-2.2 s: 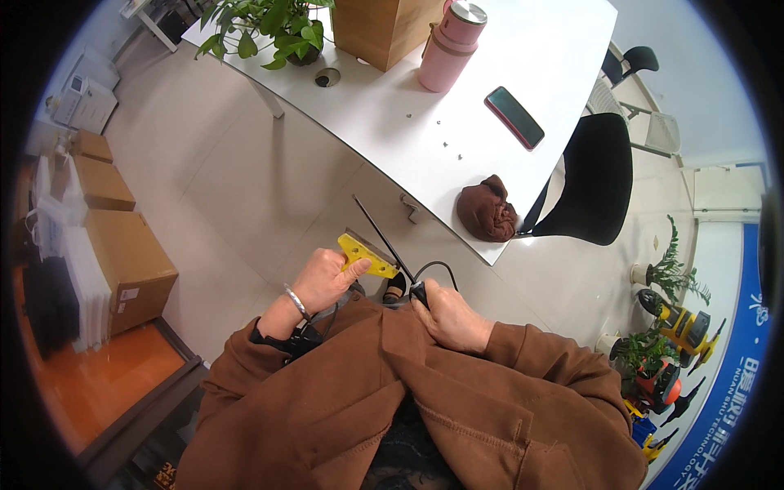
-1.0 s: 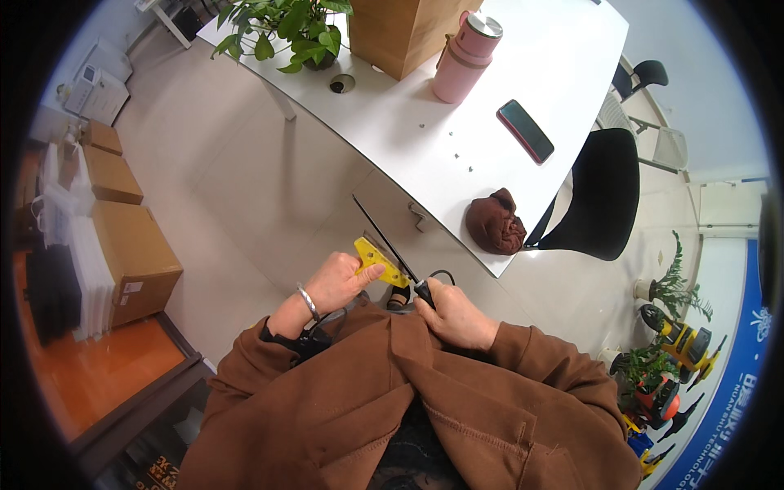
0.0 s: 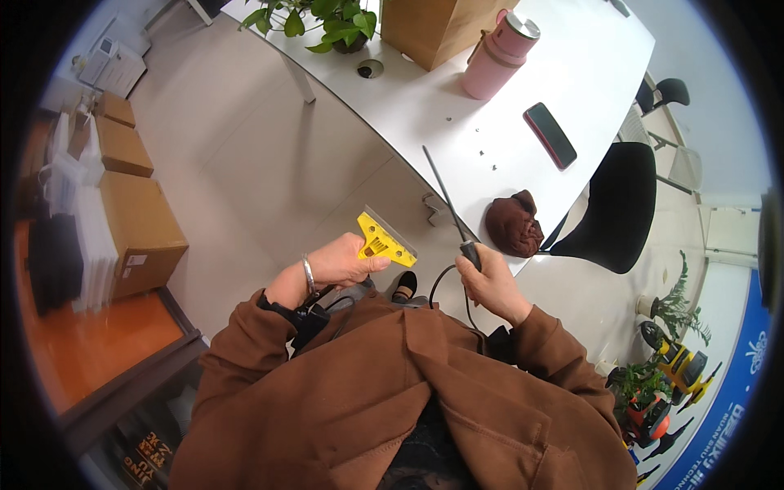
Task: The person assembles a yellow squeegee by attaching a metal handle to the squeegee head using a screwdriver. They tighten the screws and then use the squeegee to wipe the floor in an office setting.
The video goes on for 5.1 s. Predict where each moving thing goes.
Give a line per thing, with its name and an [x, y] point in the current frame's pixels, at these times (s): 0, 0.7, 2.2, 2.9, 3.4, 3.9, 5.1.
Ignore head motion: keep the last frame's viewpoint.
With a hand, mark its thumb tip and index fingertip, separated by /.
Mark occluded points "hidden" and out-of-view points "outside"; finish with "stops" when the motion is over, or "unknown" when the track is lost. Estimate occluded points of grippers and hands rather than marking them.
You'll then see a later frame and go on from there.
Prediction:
yellow squeegee with metal handle: [377, 247] [347, 240] [319, 224] [348, 250] [365, 276] [367, 292] [305, 233]
long black-handled screwdriver: [454, 217] [457, 218] [439, 217] [382, 229] [389, 254] [391, 264] [519, 155]
left hand: [388, 261]/[383, 268] [361, 250]/[353, 263] [340, 229]/[340, 239] [364, 261]/[354, 256] [376, 287]/[357, 285] [381, 300]/[365, 300] [318, 227]/[315, 238]
right hand: [457, 260]/[466, 274] [461, 253]/[470, 264] [446, 251]/[457, 263] [404, 264]/[416, 277] [406, 300]/[418, 303] [407, 313]/[419, 316] [527, 178]/[540, 172]

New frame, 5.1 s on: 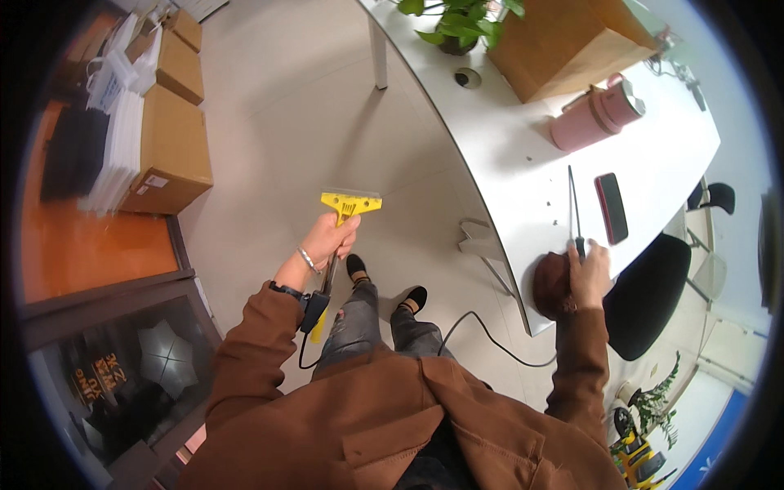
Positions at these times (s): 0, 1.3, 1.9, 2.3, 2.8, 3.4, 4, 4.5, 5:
yellow squeegee with metal handle: [343, 220] [371, 287] [373, 289] [372, 289] [372, 290] [372, 290] [356, 271] [347, 275] [344, 278]
long black-handled screwdriver: [577, 218] hidden hidden hidden hidden hidden hidden [575, 198] [575, 198]
left hand: [359, 219]/[352, 230] [371, 312]/[378, 313] [375, 306]/[380, 307] [374, 307]/[377, 307] [373, 308]/[376, 307] [374, 307]/[378, 307] [375, 289]/[375, 293] [366, 291]/[363, 295] [365, 295]/[361, 298]
right hand: [577, 243]/[590, 241] [374, 306]/[381, 303] [376, 305]/[380, 302] [374, 306]/[378, 303] [374, 307]/[378, 304] [373, 307]/[378, 303] [376, 296]/[372, 296] [377, 303]/[372, 315] [374, 304]/[367, 316]

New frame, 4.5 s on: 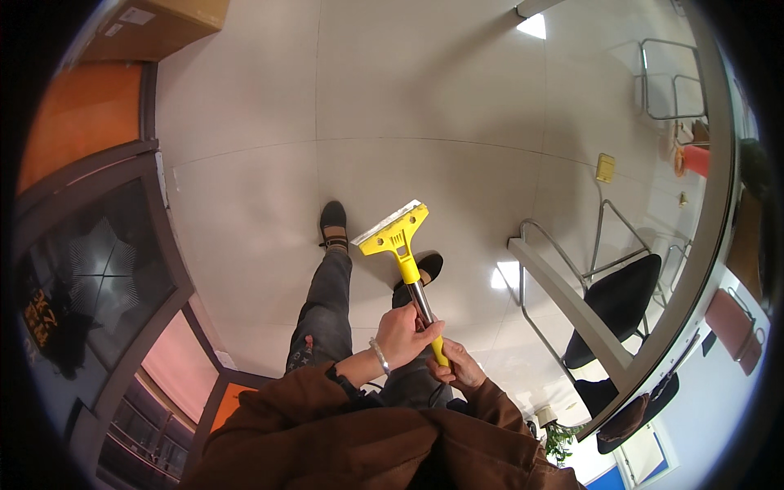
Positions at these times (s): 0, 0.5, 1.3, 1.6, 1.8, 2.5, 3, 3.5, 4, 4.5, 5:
yellow squeegee with metal handle: [410, 273] [404, 278] [405, 278] [396, 278] [392, 276] [388, 283] [378, 286] [352, 277] [356, 280] [372, 281] [399, 249]
left hand: [442, 325]/[430, 320] [435, 327]/[424, 322] [435, 327]/[421, 325] [428, 326]/[418, 322] [426, 324]/[418, 322] [423, 328]/[413, 325] [420, 328]/[411, 327] [412, 326]/[408, 321] [414, 325]/[413, 322] [416, 304]/[418, 304] [407, 260]/[412, 270]
right hand: [447, 341]/[430, 348] [444, 344]/[423, 349] [438, 343]/[424, 364] [432, 342]/[424, 363] [432, 343]/[425, 363] [428, 337]/[420, 366] [423, 335]/[420, 362] [410, 342]/[416, 345] [408, 344]/[418, 340] [417, 323]/[430, 315] [407, 305]/[407, 313]

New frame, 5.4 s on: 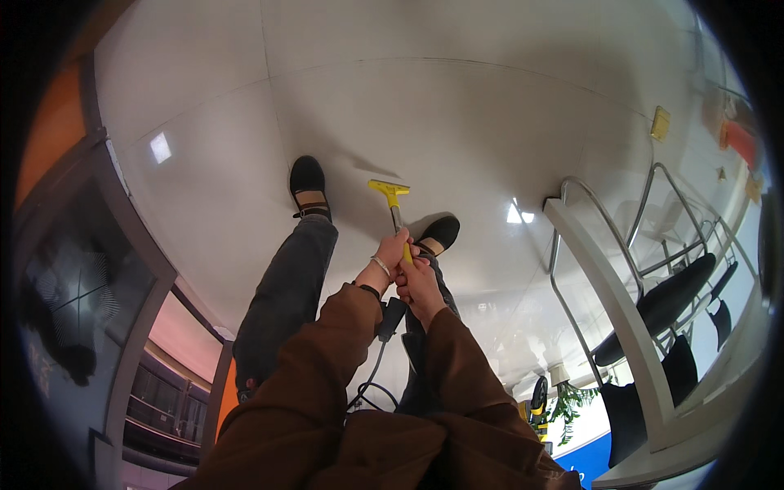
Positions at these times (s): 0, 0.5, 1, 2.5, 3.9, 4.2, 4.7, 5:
yellow squeegee with metal handle: [394, 209] [391, 207] [392, 207] [389, 225] [395, 306] [380, 338] [371, 358] [356, 428]
left hand: [406, 229]/[410, 242] [404, 223]/[404, 237] [407, 223]/[404, 235] [418, 267]/[419, 278] [475, 394]/[469, 372] [462, 432]/[462, 412] [454, 442]/[445, 431] outside/[421, 488]
right hand: [401, 261]/[399, 268] [398, 254]/[398, 265] [399, 248]/[400, 262] [414, 306]/[410, 316] [454, 385]/[459, 370] [447, 403]/[457, 386] [457, 449]/[442, 440] [460, 463]/[426, 470]

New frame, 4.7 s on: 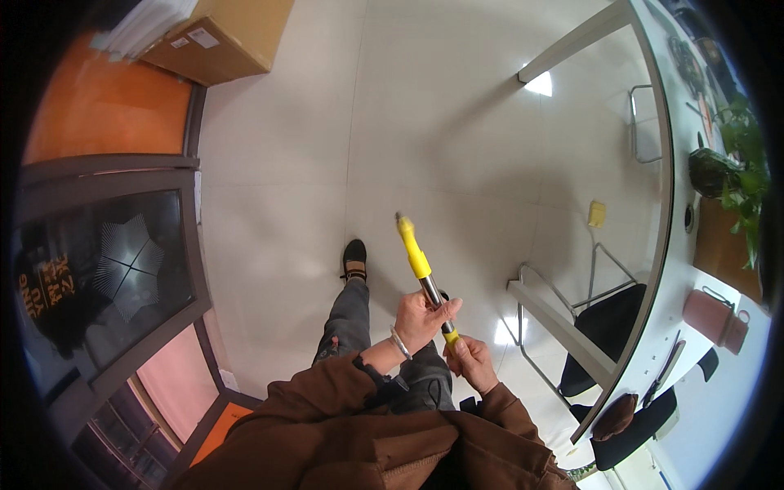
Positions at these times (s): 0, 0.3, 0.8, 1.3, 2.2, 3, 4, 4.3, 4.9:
yellow squeegee with metal handle: [421, 269] [420, 276] [418, 284] [411, 288] [420, 301] [429, 292] [619, 420] [603, 446] [591, 472]
left hand: [453, 300]/[449, 310] [438, 290]/[443, 309] [441, 300]/[434, 318] [438, 304]/[429, 321] [440, 317]/[431, 327] [455, 317]/[443, 327] unknown
right hand: [456, 341]/[446, 356] [458, 341]/[438, 373] [447, 351]/[436, 379] [445, 355]/[435, 385] [436, 358]/[420, 374] [438, 359]/[429, 374] [544, 423]/[522, 426] [534, 434]/[515, 434] [528, 440]/[507, 437]

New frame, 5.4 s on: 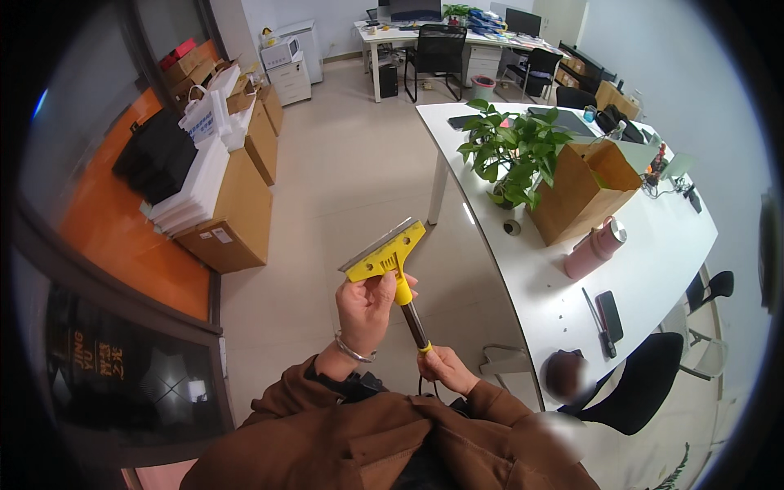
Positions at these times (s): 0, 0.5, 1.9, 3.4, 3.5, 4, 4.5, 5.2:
yellow squeegee with metal handle: [402, 294] [401, 301] [391, 296] [377, 300] [382, 303] [377, 307] [371, 299] [465, 326]
left hand: [391, 272]/[401, 270] [389, 282]/[401, 277] [380, 273]/[384, 272] [369, 278]/[370, 276] [370, 282]/[378, 279] [352, 275]/[381, 289] [356, 259]/[377, 274] [474, 327]/[456, 341]
right hand: [426, 350]/[426, 370] [421, 354]/[423, 372] [424, 356]/[418, 382] [418, 352]/[418, 377] [416, 353]/[418, 374] [402, 364]/[409, 380] [409, 365]/[412, 360] [551, 338]/[554, 338]

